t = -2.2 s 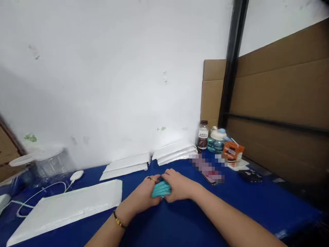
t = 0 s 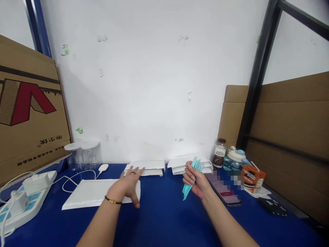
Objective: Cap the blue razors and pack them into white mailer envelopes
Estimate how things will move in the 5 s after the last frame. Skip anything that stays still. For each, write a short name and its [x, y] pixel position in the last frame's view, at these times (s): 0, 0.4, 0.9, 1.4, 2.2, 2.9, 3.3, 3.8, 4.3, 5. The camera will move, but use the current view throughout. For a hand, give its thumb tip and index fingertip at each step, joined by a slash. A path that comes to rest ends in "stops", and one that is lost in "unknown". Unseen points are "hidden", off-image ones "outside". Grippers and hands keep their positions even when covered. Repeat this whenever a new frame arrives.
bunch of blue razors: [191, 179] [194, 179] [200, 143] [168, 157] hidden hidden hidden hidden hidden hidden
white mailer envelope: [102, 193] [107, 193] [156, 194] [157, 203] [155, 200] [153, 205] [176, 157] [182, 161] [185, 158] [185, 158]
left hand: [137, 209]/[145, 169] [129, 198]/[138, 170] [156, 179]/[171, 162] [156, 188]/[172, 178] [148, 183]/[171, 171] [169, 177]/[172, 182] [156, 164]/[167, 173] [149, 170]/[149, 171] [143, 165]/[145, 166] [142, 157]/[147, 154]
right hand: [189, 165]/[188, 167] [191, 164]/[189, 164] [199, 128]/[199, 133] [156, 157]/[157, 155] [162, 157]/[161, 157] [177, 182]/[172, 181] [194, 148]/[195, 154] [175, 156]/[175, 154] [156, 157]/[154, 158] [170, 174]/[164, 175]

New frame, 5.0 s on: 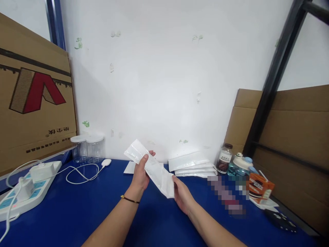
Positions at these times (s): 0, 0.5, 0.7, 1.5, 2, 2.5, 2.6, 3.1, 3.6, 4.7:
white mailer envelope: [151, 168] [156, 168] [156, 173] [152, 166] [128, 156] [124, 180] [124, 182] [122, 185] stops
bunch of blue razors: hidden hidden hidden [175, 191] [166, 186] [172, 185] [173, 186] [175, 190] [181, 198] [181, 200]
left hand: [147, 155]/[152, 152] [145, 157]/[149, 155] [138, 158]/[143, 158] [145, 153]/[142, 145] [122, 145]/[123, 137] [144, 199]/[153, 173] [140, 205]/[150, 175] [171, 195]/[173, 186] [172, 199]/[174, 193] [164, 182]/[166, 177]
right hand: [174, 175]/[167, 175] [173, 180]/[173, 176] [178, 186]/[170, 183] [177, 207]/[174, 176] [171, 194]/[168, 186] [179, 194]/[176, 187] [179, 194]/[176, 187] [182, 196]/[177, 180] [196, 202]/[193, 197] [194, 185]/[190, 183]

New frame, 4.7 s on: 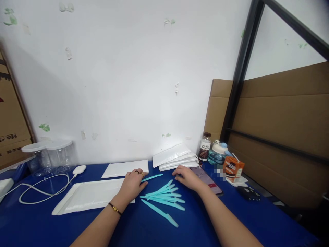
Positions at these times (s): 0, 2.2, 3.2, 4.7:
left hand: [146, 181]/[149, 175] [158, 207]/[159, 200] [147, 177]/[146, 179] [158, 188]/[155, 192]
right hand: [177, 179]/[173, 177] [170, 186]/[169, 186] [176, 175]/[175, 177] [171, 188]/[172, 188]

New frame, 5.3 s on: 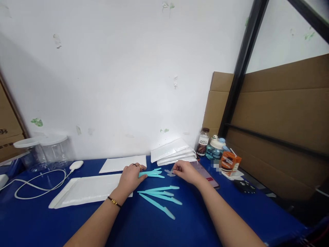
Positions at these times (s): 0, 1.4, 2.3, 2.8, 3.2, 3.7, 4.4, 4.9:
blue razor: [157, 205] [157, 205] [157, 205] [157, 205] [161, 194] [153, 183] stops
left hand: [147, 174]/[146, 172] [150, 177]/[149, 178] [156, 183]/[154, 184] [146, 180]/[145, 176] [157, 195]/[154, 195] [151, 178]/[149, 181] [153, 179]/[152, 181] [153, 174]/[153, 176]
right hand: [174, 173]/[175, 173] [171, 178]/[173, 178] [172, 188]/[173, 186] [177, 173]/[177, 173] [170, 193]/[172, 196] [180, 167]/[180, 171] [176, 177]/[176, 177] [170, 166]/[170, 167]

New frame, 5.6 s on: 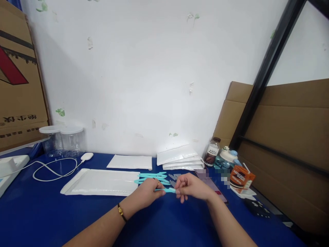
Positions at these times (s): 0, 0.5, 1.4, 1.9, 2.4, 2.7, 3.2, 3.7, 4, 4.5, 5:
blue razor: [164, 190] [163, 217] stops
blue razor: [159, 186] [157, 186] [161, 190] [161, 191] [163, 194] [164, 202] [159, 205] stops
blue razor: hidden hidden hidden hidden hidden hidden [158, 183] [159, 185] [159, 185] [161, 189] [161, 190]
clear razor cap: [176, 191] [179, 222] stops
clear razor cap: hidden [173, 185] [173, 190] [173, 191] [172, 195] [174, 203] [174, 207] stops
left hand: [166, 193]/[163, 196] [151, 186]/[152, 184] [153, 191]/[153, 191] [153, 192]/[154, 192] [157, 196]/[156, 195] [160, 204]/[158, 201] [151, 183]/[151, 184] [153, 186]/[152, 184] [153, 184]/[152, 186] [153, 190]/[153, 191] [152, 190]/[153, 192]
right hand: [176, 193]/[176, 192] [178, 185]/[179, 183] [175, 190]/[173, 193] [175, 191]/[173, 194] [174, 196]/[169, 197] [173, 202]/[171, 203] [173, 186]/[172, 187] [178, 189]/[176, 189] [178, 192]/[178, 190] stops

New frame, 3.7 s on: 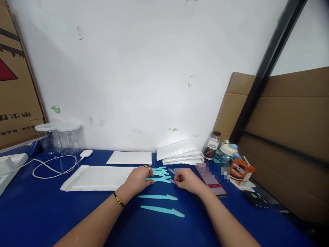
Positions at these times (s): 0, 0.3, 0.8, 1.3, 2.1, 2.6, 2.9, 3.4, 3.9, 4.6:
blue razor: [158, 180] [159, 180] [160, 184] [161, 184] [163, 196] stops
blue razor: hidden hidden hidden hidden [155, 180] [154, 183] [155, 186] stops
blue razor: hidden hidden hidden hidden hidden hidden hidden [155, 175] [156, 179] [160, 188]
clear razor cap: [173, 181] [174, 183] [175, 183] [174, 184] [178, 200] stops
left hand: [152, 181]/[152, 179] [152, 179]/[152, 181] [153, 184]/[153, 186] [152, 184]/[152, 186] [153, 182]/[153, 180] [151, 182]/[150, 183] [155, 185]/[153, 186] [149, 175]/[149, 175] [151, 179]/[151, 181] [158, 184]/[157, 183]
right hand: [178, 183]/[176, 183] [178, 186]/[177, 184] [179, 186]/[178, 185] [178, 186]/[178, 185] [173, 173]/[173, 173] [177, 181]/[176, 184] [174, 183]/[173, 186] [186, 173]/[185, 173] [181, 177]/[179, 179] [178, 180]/[176, 183]

